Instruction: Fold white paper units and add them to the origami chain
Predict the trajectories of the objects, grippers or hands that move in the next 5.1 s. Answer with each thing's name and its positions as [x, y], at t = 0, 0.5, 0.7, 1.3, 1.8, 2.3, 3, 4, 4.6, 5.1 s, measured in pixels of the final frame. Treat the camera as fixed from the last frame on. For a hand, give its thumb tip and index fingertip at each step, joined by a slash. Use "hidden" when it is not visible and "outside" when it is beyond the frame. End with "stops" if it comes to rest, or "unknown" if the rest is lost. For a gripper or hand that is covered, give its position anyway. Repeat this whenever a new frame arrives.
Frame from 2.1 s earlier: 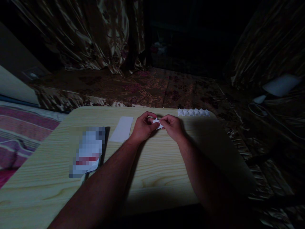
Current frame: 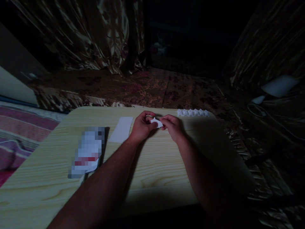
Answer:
left hand: [159, 124]/[155, 116] [159, 125]/[157, 118] [158, 124]/[156, 120] [156, 122]/[153, 119] [157, 123]/[155, 117] [154, 120]/[150, 112] [157, 125]/[155, 117] [157, 123]/[157, 121] [156, 122]/[155, 121] [158, 124]/[155, 120]
right hand: [161, 119]/[161, 121] [161, 123]/[161, 123] [160, 124]/[160, 124] [159, 122]/[160, 122] [159, 122]/[160, 124] [156, 125]/[158, 124] [158, 122]/[160, 123] stops

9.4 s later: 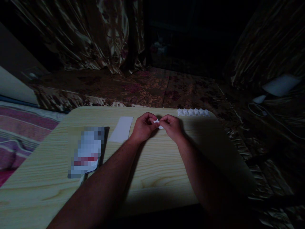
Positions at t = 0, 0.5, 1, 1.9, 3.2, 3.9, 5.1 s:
right hand: [160, 122]/[160, 122] [160, 122]/[160, 123] [160, 122]/[159, 122] [159, 122]/[160, 122] [159, 123]/[160, 122] [160, 124]/[160, 125] [160, 120]/[162, 115]

